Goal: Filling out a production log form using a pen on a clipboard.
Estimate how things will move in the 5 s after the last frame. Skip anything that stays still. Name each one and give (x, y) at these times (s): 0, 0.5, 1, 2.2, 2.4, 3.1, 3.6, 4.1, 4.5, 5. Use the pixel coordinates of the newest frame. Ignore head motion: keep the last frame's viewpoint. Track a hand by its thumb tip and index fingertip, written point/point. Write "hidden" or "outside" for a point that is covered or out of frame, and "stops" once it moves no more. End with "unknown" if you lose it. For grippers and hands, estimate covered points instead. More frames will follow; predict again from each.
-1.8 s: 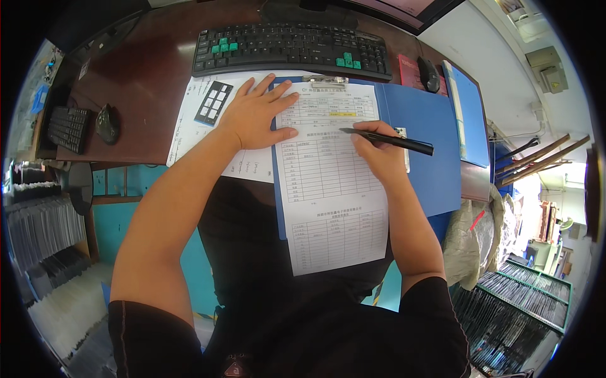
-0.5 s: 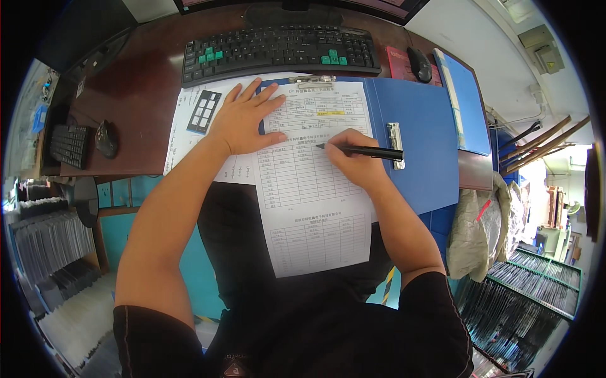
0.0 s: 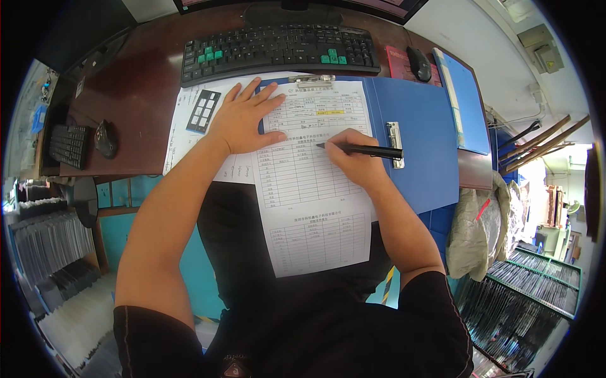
black pen: (362, 149) (364, 148) (365, 146) (378, 146) (378, 146) (382, 145) (383, 145) (384, 145) (385, 145) (382, 181)
right hand: (327, 146)/(330, 145) (331, 145)/(334, 144) (332, 143)/(335, 144) (349, 141)/(351, 139) (349, 142)/(351, 140) (352, 140)/(354, 141) (354, 141)/(356, 141) (355, 140)/(358, 141) (356, 138)/(360, 140) (351, 169)/(353, 158)

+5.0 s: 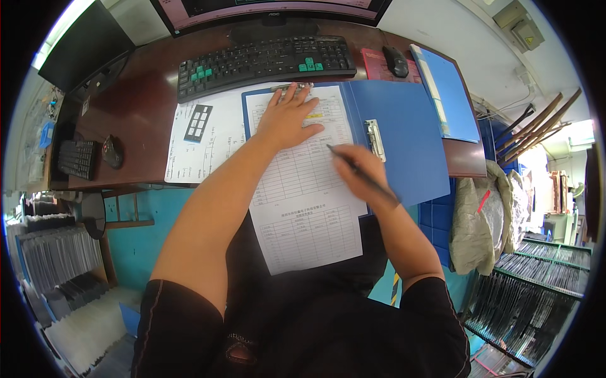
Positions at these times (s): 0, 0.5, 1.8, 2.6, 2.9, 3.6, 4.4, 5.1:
black pen: (365, 175) (343, 208) (321, 160) (326, 157) (327, 157) (334, 156) (339, 152) (351, 156)
white paper log form: (303, 200) (313, 203) hidden hidden hidden (319, 203) (313, 204) (309, 205)
left hand: (320, 127)/(315, 99) (281, 126)/(284, 102) unknown
right hand: (334, 165)/(335, 155) (326, 201)/(326, 183) (290, 160)/(294, 157) (294, 156)/(299, 156) (295, 156)/(300, 156) (302, 155)/(306, 154) (304, 154)/(309, 155) (316, 154)/(319, 147)

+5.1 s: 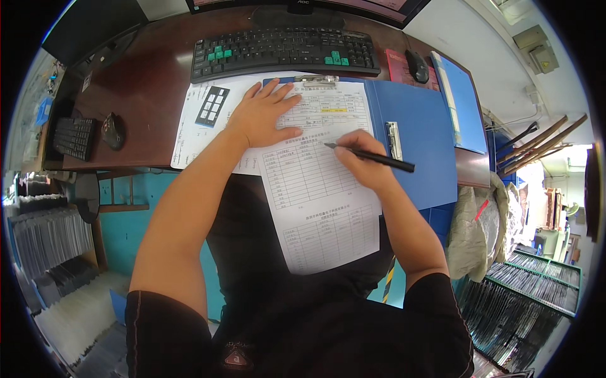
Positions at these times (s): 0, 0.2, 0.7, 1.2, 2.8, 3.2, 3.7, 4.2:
black pen: (371, 156) (365, 151) (357, 148) (356, 146) hidden (359, 146) stops
right hand: (336, 150)/(339, 143) (330, 143)/(334, 138) (324, 144)/(327, 141) (325, 142)/(327, 141) unknown

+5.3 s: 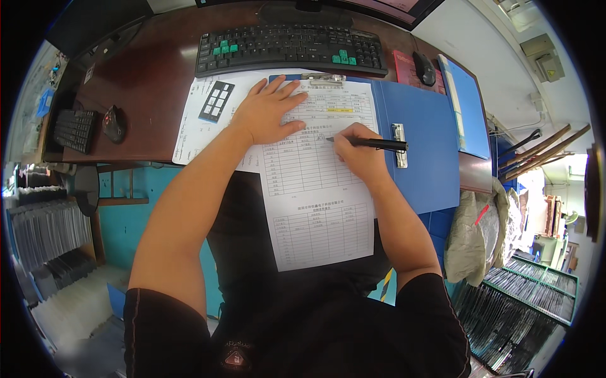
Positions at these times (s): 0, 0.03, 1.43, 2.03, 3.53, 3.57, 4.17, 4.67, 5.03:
black pen: (368, 143) (369, 143) (372, 143) (394, 142) (371, 167) (370, 168) (391, 143) (381, 144) (373, 143)
white paper log form: hidden hidden hidden hidden (305, 197) (304, 196) (299, 197) (295, 198) (293, 198)
right hand: (335, 138)/(338, 141) (335, 138)/(338, 140) (340, 137)/(343, 138) (360, 128)/(361, 131) (350, 142)/(350, 123) (348, 144)/(348, 125) (363, 124)/(360, 116) (344, 136)/(347, 130) (340, 139)/(343, 135)

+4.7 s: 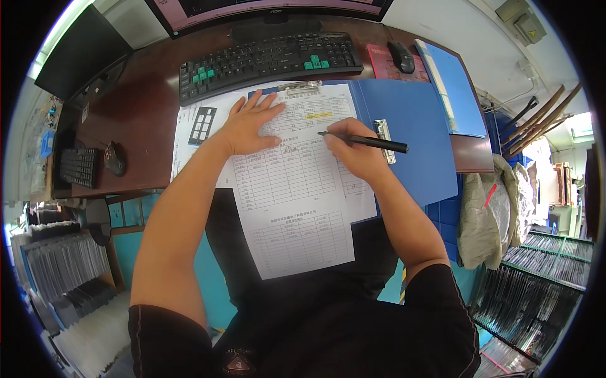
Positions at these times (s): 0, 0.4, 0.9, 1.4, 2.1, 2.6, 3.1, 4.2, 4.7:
right hand: (327, 139)/(330, 133) (324, 143)/(328, 138) (324, 143)/(328, 141) (323, 143)/(328, 141) (325, 145)/(329, 145) (325, 145)/(329, 145) (325, 145)/(330, 146) (329, 143)/(334, 145) (330, 142)/(335, 144)

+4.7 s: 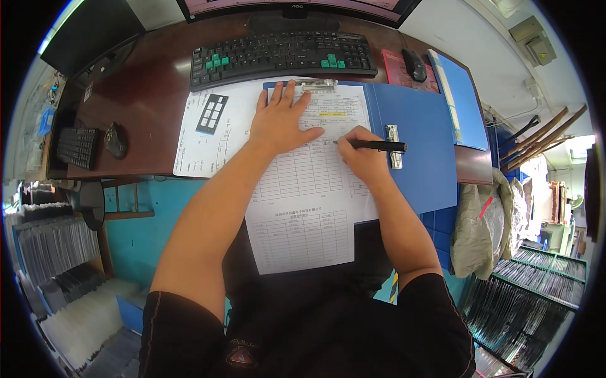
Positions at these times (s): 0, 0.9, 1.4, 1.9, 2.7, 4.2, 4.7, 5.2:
black pen: (372, 145) (375, 145) (375, 146) (381, 144) (366, 148) (347, 212) stops
right hand: (339, 142)/(345, 144) (342, 141)/(346, 144) (342, 143)/(347, 145) (348, 136)/(351, 139) (334, 145)/(338, 143) (328, 208)/(326, 188) unknown

